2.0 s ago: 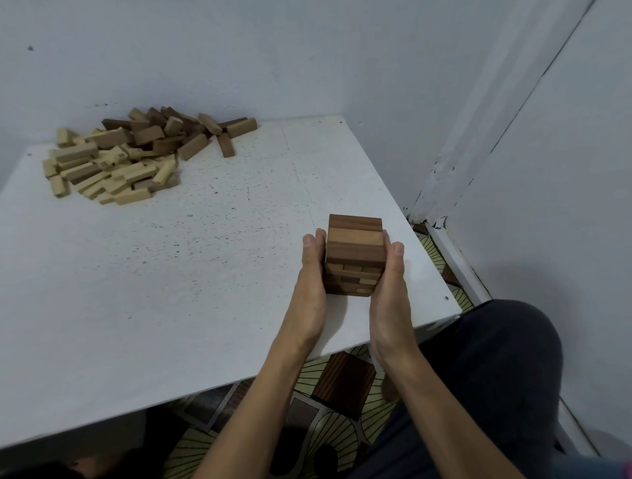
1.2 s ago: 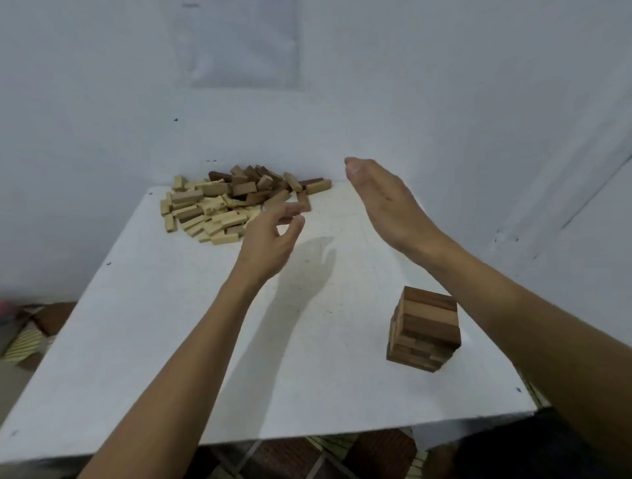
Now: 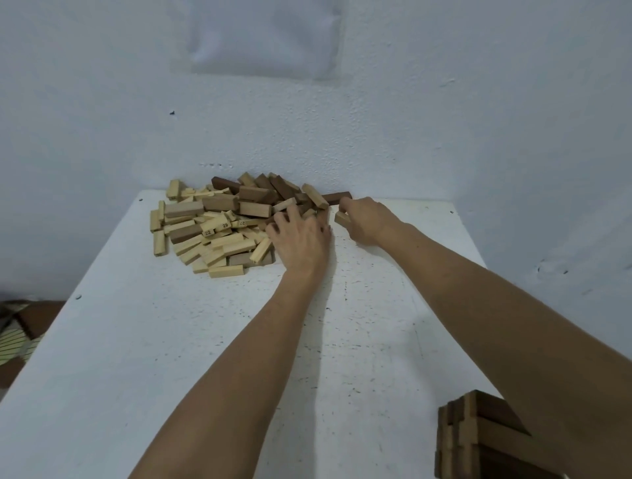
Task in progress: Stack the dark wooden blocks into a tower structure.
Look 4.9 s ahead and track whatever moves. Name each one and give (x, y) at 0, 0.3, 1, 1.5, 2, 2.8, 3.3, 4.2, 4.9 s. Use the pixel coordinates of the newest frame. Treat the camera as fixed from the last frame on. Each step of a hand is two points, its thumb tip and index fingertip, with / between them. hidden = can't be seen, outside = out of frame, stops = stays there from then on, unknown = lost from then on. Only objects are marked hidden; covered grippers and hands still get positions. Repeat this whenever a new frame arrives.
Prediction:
tan wooden block: (310, 228) (313, 228) (263, 333) (255, 378) (276, 376) (281, 406) (278, 405) (279, 408) (261, 424)
reddish-brown wooden block: (323, 217) (328, 234) (285, 338) (280, 386) (282, 392) (283, 425) (280, 421) (283, 418) (282, 426)
light brown wooden block: (342, 218) (349, 234) (310, 353) (300, 389) (289, 410) (282, 448) (280, 442) (283, 440) (299, 436)
left hand: (325, 223)/(309, 229) (319, 237)/(308, 240) (264, 351)/(260, 351) (286, 424)/(259, 369) (288, 426)/(280, 360) (272, 475)/(239, 364) (269, 461)/(246, 372) (261, 472)/(254, 359) outside/(256, 373)
right hand: (348, 220)/(349, 215) (344, 228)/(354, 227) (320, 348)/(316, 341) (319, 365)/(302, 342) (295, 411)/(294, 352) outside/(323, 367) outside/(317, 378) (298, 457)/(304, 365) (300, 471)/(296, 407)

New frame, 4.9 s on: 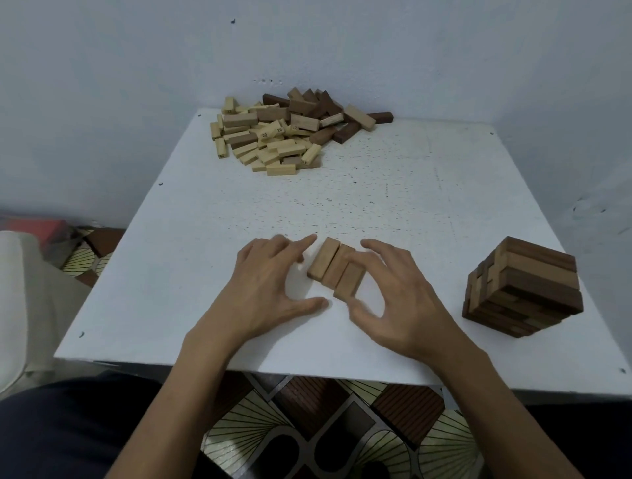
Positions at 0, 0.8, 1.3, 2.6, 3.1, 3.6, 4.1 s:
tan wooden block: (323, 259) (319, 273) (321, 277) (470, 250) (537, 257) (525, 258) (522, 257)
reddish-brown wooden block: (338, 268) (336, 274) (337, 278) (499, 257) (564, 265) (552, 266) (549, 266)
light brown wooden block: (350, 281) (353, 278) (354, 280) (527, 263) (590, 272) (576, 273) (575, 273)
left hand: (329, 299)/(315, 231) (331, 299)/(340, 238) (331, 305)/(339, 234) (483, 292)/(495, 150) (544, 290)/(569, 175) (534, 294)/(558, 184) (533, 297)/(549, 183)
right hand: (353, 298)/(348, 256) (345, 304)/(340, 254) (344, 307)/(341, 256) (505, 308)/(530, 180) (572, 306)/(598, 201) (555, 303)/(583, 204) (570, 311)/(592, 216)

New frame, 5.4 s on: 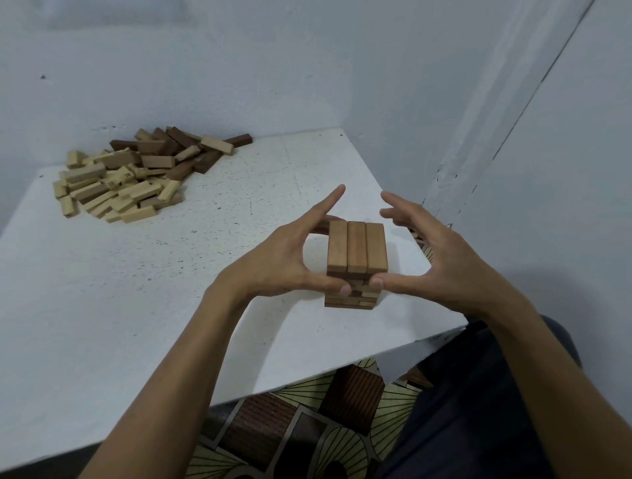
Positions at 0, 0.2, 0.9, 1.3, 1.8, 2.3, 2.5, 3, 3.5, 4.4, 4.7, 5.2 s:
medium brown wooden block: (180, 171) (180, 171) hidden hidden hidden hidden (186, 194) (156, 247) (168, 269) (190, 278) (196, 279) (196, 278)
dark brown wooden block: (207, 161) (207, 161) (207, 161) (207, 161) (209, 156) (221, 180) (216, 198) (185, 250) (184, 273) (196, 290) stops
pale wooden block: (217, 145) (217, 145) (217, 145) (212, 142) (220, 147) (235, 166) (234, 184) (213, 241) (202, 272) (202, 305) stops
left hand: (351, 286)/(341, 186) (324, 243)/(314, 184) (180, 172)/(184, 160) (199, 172)/(192, 164) (198, 167)/(199, 168) (208, 186)/(206, 189) (205, 209)/(203, 210) (181, 267)/(177, 258) (209, 291)/(177, 268) (191, 317)/(188, 268) (186, 320)/(168, 264) (184, 319)/(165, 271)
right hand: (373, 280)/(383, 193) (370, 238)/(377, 182) (213, 137)/(216, 122) (219, 148)/(216, 139) (222, 152)/(228, 146) (239, 172)/(247, 170) (239, 190)/(246, 190) (216, 246)/(222, 241) (222, 264)/(212, 266) (216, 302)/(214, 260) (209, 314)/(227, 256) (201, 315)/(227, 259)

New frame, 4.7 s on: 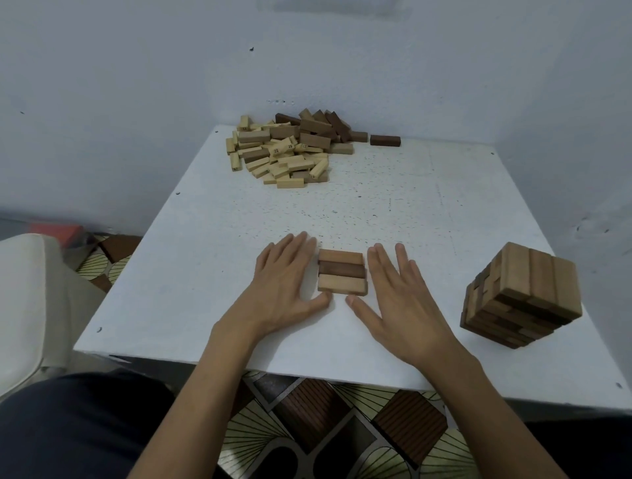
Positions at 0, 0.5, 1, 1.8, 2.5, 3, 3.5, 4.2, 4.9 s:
medium brown wooden block: (341, 257) (342, 256) (341, 257) (341, 257) (354, 239) (487, 217) (565, 245) (560, 254) (568, 254)
dark brown wooden block: (342, 270) (342, 269) (341, 269) (342, 268) (354, 254) (487, 234) (563, 262) (558, 269) (564, 270)
pale wooden block: (342, 284) (342, 284) (341, 283) (342, 284) (354, 271) (488, 258) (562, 283) (556, 289) (563, 291)
left hand: (329, 292)/(315, 235) (331, 290)/(313, 240) (331, 289)/(314, 241) (326, 292)/(321, 231) (333, 278)/(327, 196) (447, 263)/(454, 161) (528, 284)/(540, 192) (524, 290)/(534, 206) (559, 260)/(521, 205)
right hand: (357, 294)/(372, 244) (350, 292)/(369, 247) (350, 292)/(369, 247) (357, 292)/(359, 238) (368, 283)/(377, 214) (511, 280)/(525, 179) (574, 301)/(610, 213) (563, 307)/(598, 225) outside

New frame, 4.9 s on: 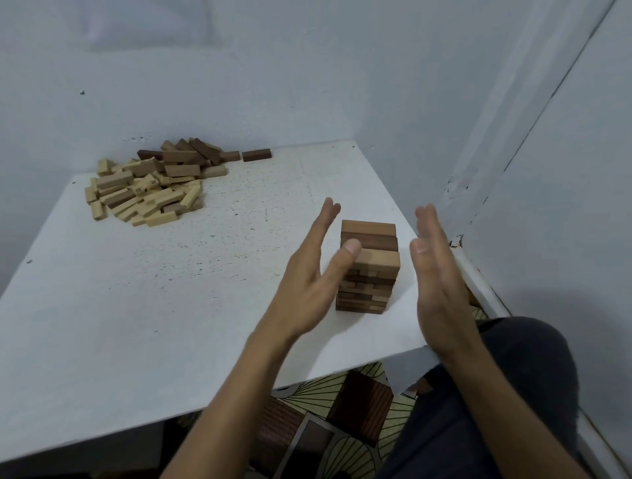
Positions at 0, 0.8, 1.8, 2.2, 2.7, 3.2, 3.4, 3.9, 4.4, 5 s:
left hand: (354, 236)/(333, 195) (344, 251)/(336, 215) (366, 279)/(346, 182) (368, 272)/(349, 184) (366, 272)/(349, 188) (356, 257)/(338, 185) (316, 218)/(307, 178) (227, 171)/(230, 158) (205, 174)/(212, 169) (208, 171)/(211, 168)
right hand: (413, 241)/(425, 203) (393, 262)/(399, 222) (378, 282)/(400, 188) (376, 275)/(396, 193) (376, 275)/(395, 196) (391, 241)/(392, 183) (375, 185)/(363, 162) (281, 129)/(272, 128) (252, 159)/(243, 147) (256, 158)/(235, 150)

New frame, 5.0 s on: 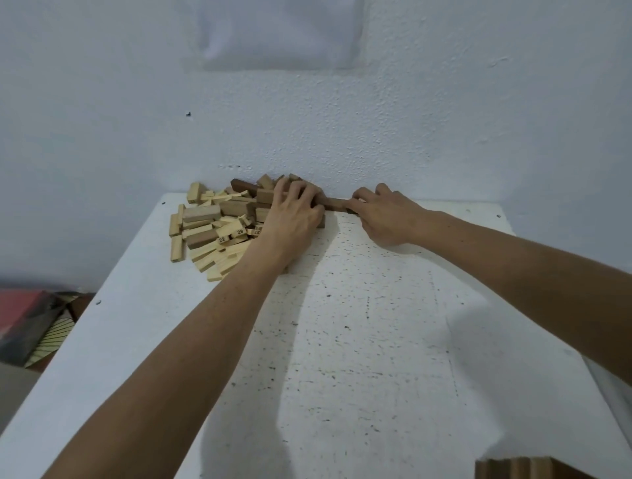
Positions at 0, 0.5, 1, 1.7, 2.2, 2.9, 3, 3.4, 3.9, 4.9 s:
dark red-brown wooden block: (359, 205) (363, 213) hidden hidden hidden (309, 416) (312, 408) (289, 413) (288, 417) (268, 461)
brown wooden block: (335, 204) (335, 208) (336, 207) (349, 258) (308, 371) (288, 469) (291, 460) (295, 443) (285, 445) (287, 472)
greyish-tan wooden block: (320, 221) (328, 243) (322, 246) (327, 268) (270, 383) outside outside (280, 471) (280, 475) outside
left hand: (303, 221)/(308, 216) (313, 240)/(324, 234) (305, 248)/(320, 238) (316, 270)/(329, 254) (267, 383)/(282, 353) outside/(271, 424) outside/(275, 418) outside/(290, 376) outside/(278, 408) outside/(292, 429)
right hand: (365, 214)/(340, 198) (364, 224)/(340, 194) (342, 220)/(345, 200) (368, 267)/(385, 262) (325, 379)/(340, 364) outside/(307, 442) (305, 470)/(306, 411) (318, 453)/(297, 414) (306, 474)/(300, 419) outside/(286, 446)

